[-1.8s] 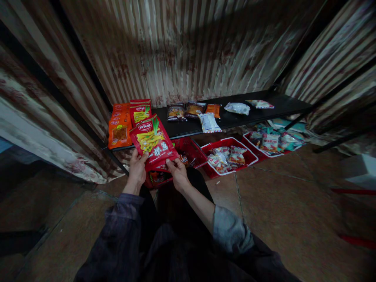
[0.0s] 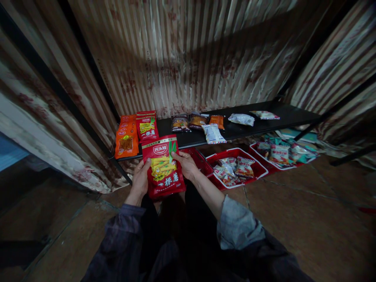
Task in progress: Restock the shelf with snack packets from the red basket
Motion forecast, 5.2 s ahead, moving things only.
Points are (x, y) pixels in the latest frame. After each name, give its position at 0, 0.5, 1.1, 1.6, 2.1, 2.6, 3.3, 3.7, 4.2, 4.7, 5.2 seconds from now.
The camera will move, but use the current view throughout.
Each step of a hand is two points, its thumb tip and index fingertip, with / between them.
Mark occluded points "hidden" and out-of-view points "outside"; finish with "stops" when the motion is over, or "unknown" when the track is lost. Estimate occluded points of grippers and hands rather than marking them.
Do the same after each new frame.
red snack packet with yellow sticks pictured: (163, 166) (165, 165) (168, 153) (159, 145) (147, 150) (163, 165) (164, 156) (159, 153) (156, 150) (160, 156) (158, 154)
left hand: (152, 157)/(152, 156) (149, 153)/(150, 153) (152, 163)/(150, 158) (172, 166)/(156, 151) (164, 165)/(161, 157) (165, 178)/(163, 167) (142, 146)/(146, 143) (136, 143)/(140, 139) (134, 143)/(138, 138) (138, 146)/(143, 144) (147, 155)/(148, 153)
right hand: (171, 153)/(170, 153) (172, 148)/(172, 150) (179, 137)/(175, 141) (169, 137)/(166, 138) (148, 164)/(146, 152) (168, 135)/(170, 135) (177, 138)/(174, 140) (186, 156)/(181, 159) (182, 161)/(181, 160) (185, 161)/(187, 163) (182, 158)/(182, 163)

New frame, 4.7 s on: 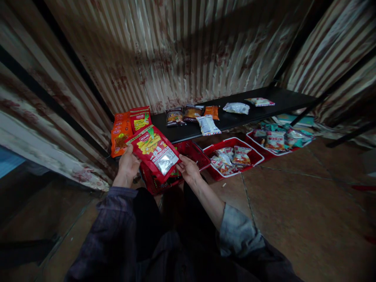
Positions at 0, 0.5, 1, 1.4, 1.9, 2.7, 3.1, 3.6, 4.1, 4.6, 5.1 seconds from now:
red snack packet with yellow sticks pictured: (154, 152) (151, 150) (151, 153) (148, 149) (158, 148) (161, 144) (162, 144) (165, 153) (166, 157) stops
left hand: (131, 144)/(135, 141) (140, 152)/(141, 151) (140, 153)/(142, 151) (142, 150)/(145, 151) (158, 149)/(160, 147) (158, 162)/(157, 161) (154, 160)/(152, 162) (154, 167)/(152, 172) (157, 171)/(157, 178) (160, 172)/(156, 175) (161, 174)/(158, 177)
right hand: (179, 155)/(181, 157) (175, 152)/(176, 157) (173, 157)/(172, 150) (158, 173)/(158, 153) (161, 165)/(163, 151) (174, 151)/(172, 152) (174, 152)/(171, 153) (175, 160)/(173, 162) (178, 162)/(175, 165) stops

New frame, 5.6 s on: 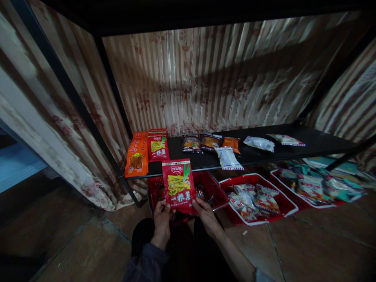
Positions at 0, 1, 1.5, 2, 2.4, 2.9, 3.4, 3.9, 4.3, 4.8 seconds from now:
red snack packet with yellow sticks pictured: (179, 186) (171, 165) (168, 157) (166, 151) (172, 152) (158, 146) stops
left hand: (171, 203)/(166, 206) (162, 179)/(162, 183) (158, 170)/(157, 173) (159, 163)/(157, 166) (163, 163)/(161, 167) (151, 159)/(150, 159) (150, 162)/(151, 160) (150, 163)/(151, 158) (158, 162)/(158, 155) (160, 163)/(159, 155)
right hand: (193, 200)/(187, 197) (182, 177)/(180, 178) (178, 168)/(176, 170) unknown

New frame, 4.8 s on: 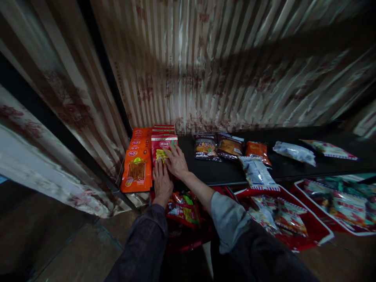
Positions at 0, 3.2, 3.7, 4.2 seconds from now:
red snack packet with yellow sticks pictured: (183, 210) (183, 207) (183, 213) (192, 230)
right hand: (167, 159)/(164, 150) (190, 209)/(189, 208) (194, 236)/(192, 228) (218, 264)/(214, 271)

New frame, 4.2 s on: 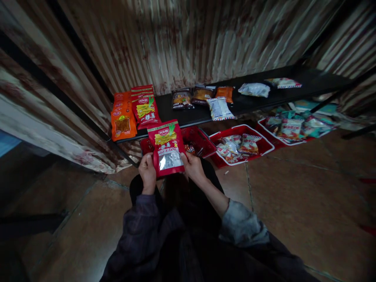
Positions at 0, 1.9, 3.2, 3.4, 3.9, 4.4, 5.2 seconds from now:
red snack packet with yellow sticks pictured: (167, 148) (167, 155) (165, 153) (161, 150) (169, 137) (173, 152) (164, 160)
left hand: (149, 156)/(153, 156) (150, 152)/(152, 154) (151, 151)/(153, 152) (150, 149)/(152, 149) (161, 149)/(164, 152) (149, 139)/(151, 137) (149, 137)/(150, 138)
right hand: (180, 155)/(180, 162) (179, 146)/(176, 149) (179, 145)/(176, 135) (180, 150)/(172, 143) (162, 172)/(167, 142) (181, 155)/(176, 150) (174, 153)/(171, 154)

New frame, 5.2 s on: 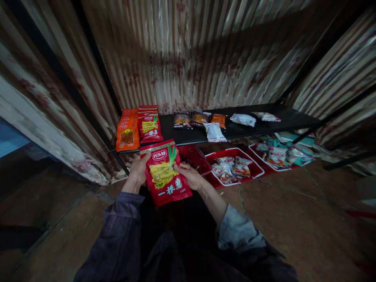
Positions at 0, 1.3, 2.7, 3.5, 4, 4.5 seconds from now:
red snack packet with yellow sticks pictured: (165, 172) (159, 163) (170, 157) (166, 155) (168, 160) (163, 160)
left hand: (154, 151)/(154, 151) (151, 155)/(151, 157) (168, 172)/(165, 172) (163, 166)/(163, 166) (165, 172)/(165, 171) (160, 161)/(161, 161)
right hand: (174, 166)/(171, 168) (171, 176)/(169, 167) (178, 173)/(174, 170) (173, 166)/(170, 168) (174, 174)/(171, 174) (173, 172)/(170, 174)

